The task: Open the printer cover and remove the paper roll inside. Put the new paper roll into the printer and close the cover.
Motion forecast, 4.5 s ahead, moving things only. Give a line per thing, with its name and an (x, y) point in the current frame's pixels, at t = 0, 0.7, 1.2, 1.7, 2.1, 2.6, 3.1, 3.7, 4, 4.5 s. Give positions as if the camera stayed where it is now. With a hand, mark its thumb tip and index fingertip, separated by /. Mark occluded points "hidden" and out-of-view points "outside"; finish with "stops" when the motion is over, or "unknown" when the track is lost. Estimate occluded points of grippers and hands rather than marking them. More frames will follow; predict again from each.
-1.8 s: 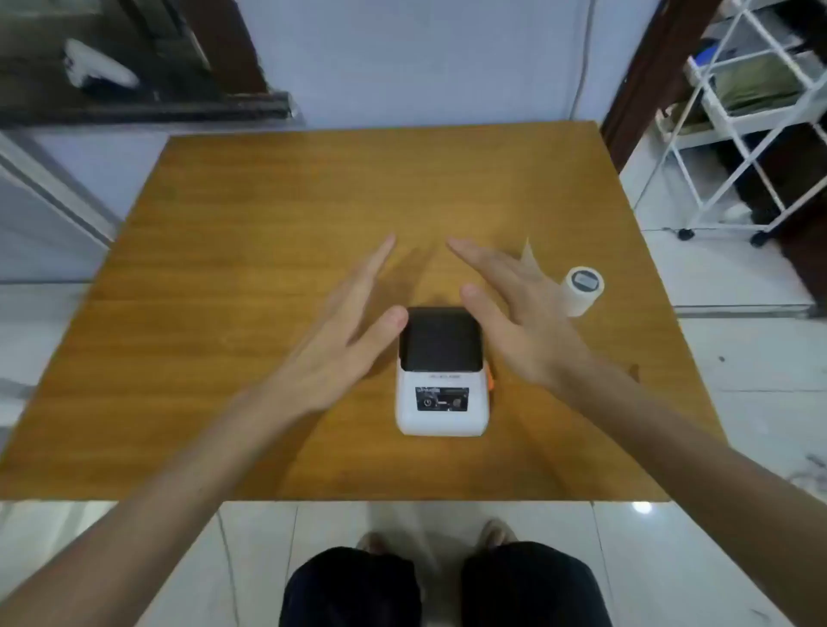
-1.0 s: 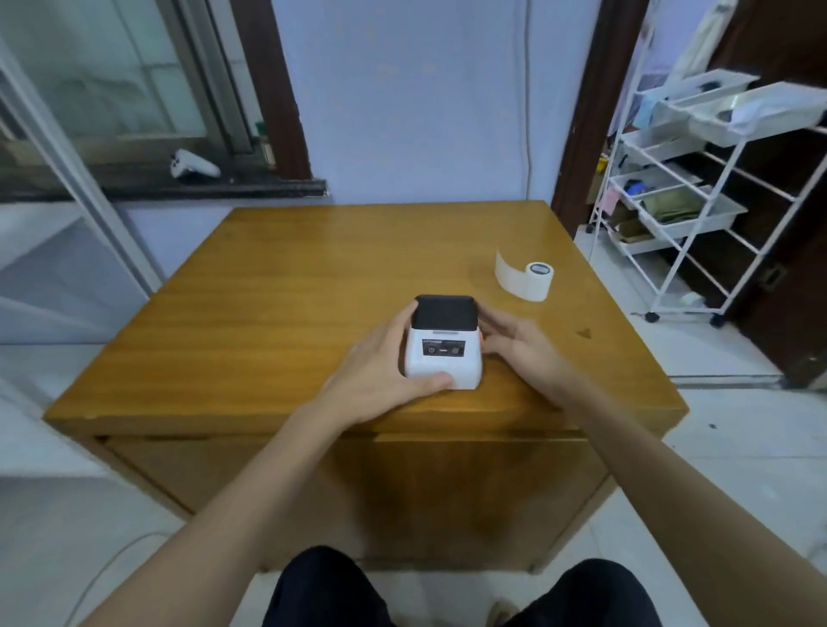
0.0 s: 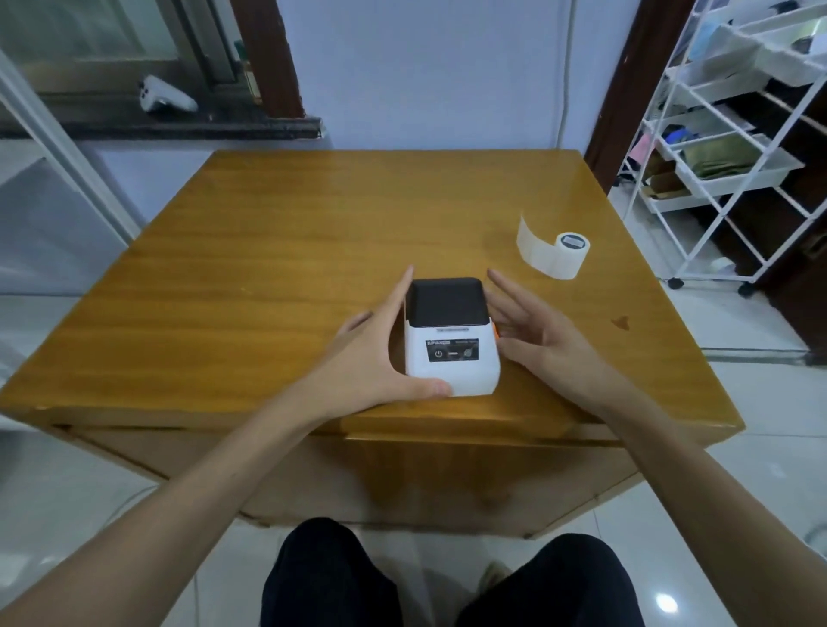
thin white paper roll: hidden hidden (459, 334) (459, 334) (454, 337) (453, 330) (608, 290) (605, 303) stops
left hand: (454, 390)/(411, 258) (454, 396)/(410, 256) (457, 417)/(411, 261) (458, 420)/(431, 274) (459, 416)/(432, 275) (459, 417)/(433, 275) (457, 415)/(429, 276) (459, 412)/(427, 269) (458, 407)/(427, 267) (456, 404)/(426, 266)
right hand: (497, 345)/(489, 271) (500, 317)/(482, 273) (512, 277)/(488, 292) (520, 289)/(517, 317) (455, 337)/(450, 327) (456, 327)/(449, 330) (603, 286)/(602, 277) (572, 248)/(570, 228) (544, 253)/(559, 228) (562, 261)/(569, 222)

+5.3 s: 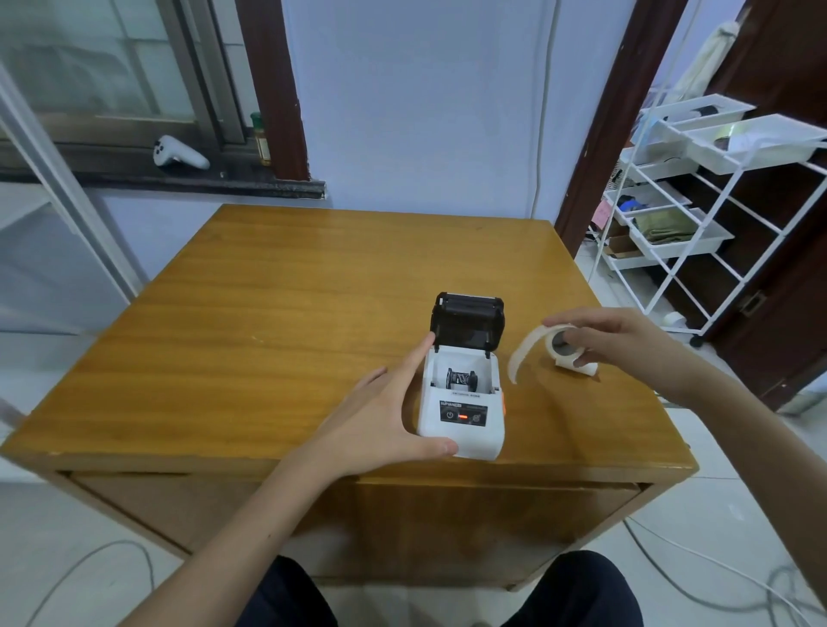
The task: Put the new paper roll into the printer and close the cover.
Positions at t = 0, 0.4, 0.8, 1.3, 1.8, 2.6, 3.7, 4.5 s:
thick white paper roll with loose end: (563, 344) (543, 359) (492, 342) (498, 347) (494, 355) (479, 363) (480, 360) (465, 381)
left hand: (458, 447)/(432, 327) (461, 447)/(436, 328) (461, 421)/(434, 320) (464, 371)/(473, 368) (472, 400)/(478, 378) (439, 399)/(459, 381) (463, 427)/(455, 378) (457, 424)/(446, 381)
right hand: (565, 332)/(539, 326) (540, 341)/(509, 344) (497, 328)/(468, 334) (499, 332)/(470, 330) (475, 354)/(466, 341) (468, 366)/(455, 338) (488, 362)/(472, 350) (467, 378)/(450, 372)

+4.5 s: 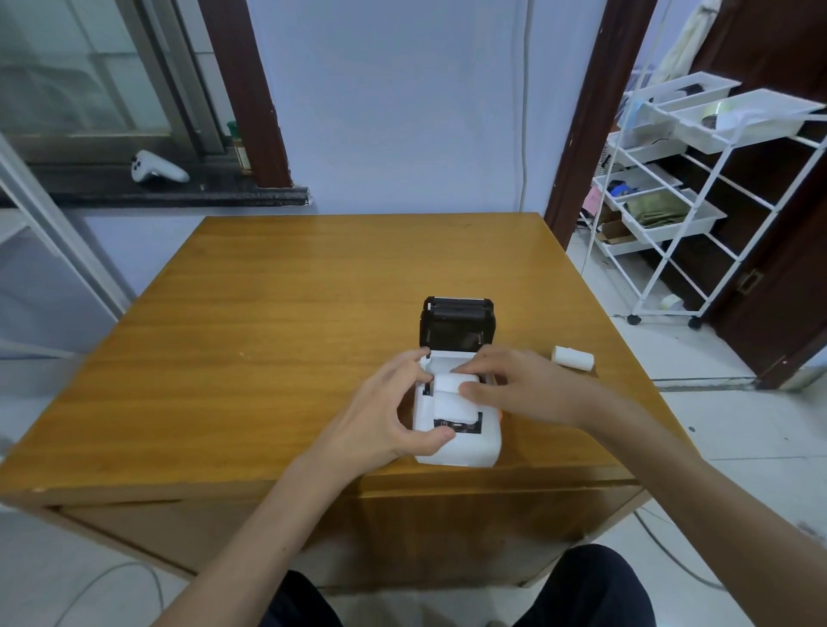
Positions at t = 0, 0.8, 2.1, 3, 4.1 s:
thick white paper roll with loose end: (456, 389) (457, 385) (455, 378) (451, 371) hidden
left hand: (451, 433)/(438, 388) (451, 429)/(449, 377) (466, 448)/(443, 362) (465, 441)/(442, 355) (465, 456)/(443, 354)
right hand: (460, 384)/(443, 378) (467, 381)/(459, 367) (469, 453)/(462, 363) (490, 299)/(464, 308) (470, 358)/(455, 332)

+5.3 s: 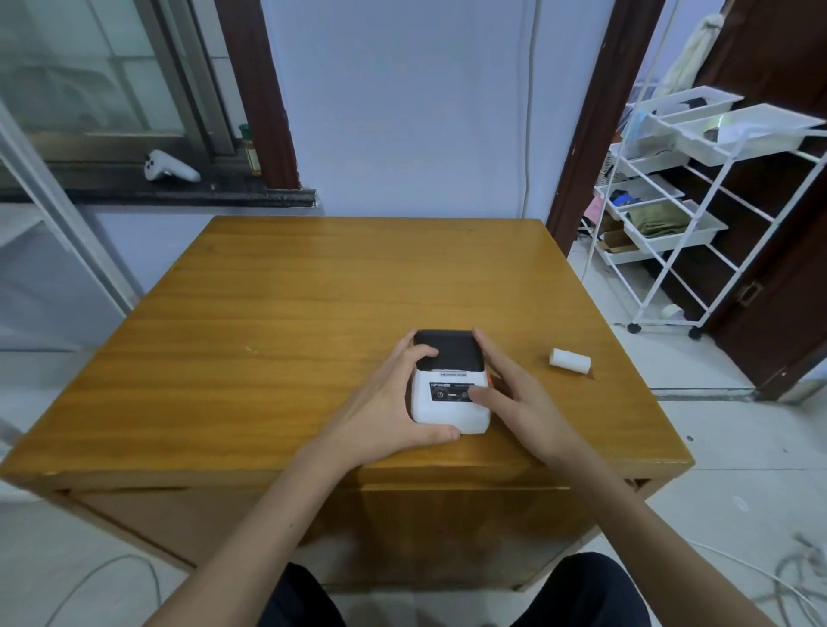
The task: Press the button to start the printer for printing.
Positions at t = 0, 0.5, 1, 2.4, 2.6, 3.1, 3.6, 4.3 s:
left hand: (464, 438)/(440, 344) (460, 425)/(423, 325) stops
right hand: (468, 385)/(470, 327) (466, 380)/(465, 329) (477, 367)/(471, 326) (475, 366)/(470, 325) (476, 367)/(471, 326) (476, 369)/(471, 327) (462, 387)/(465, 330) (481, 362)/(471, 329)

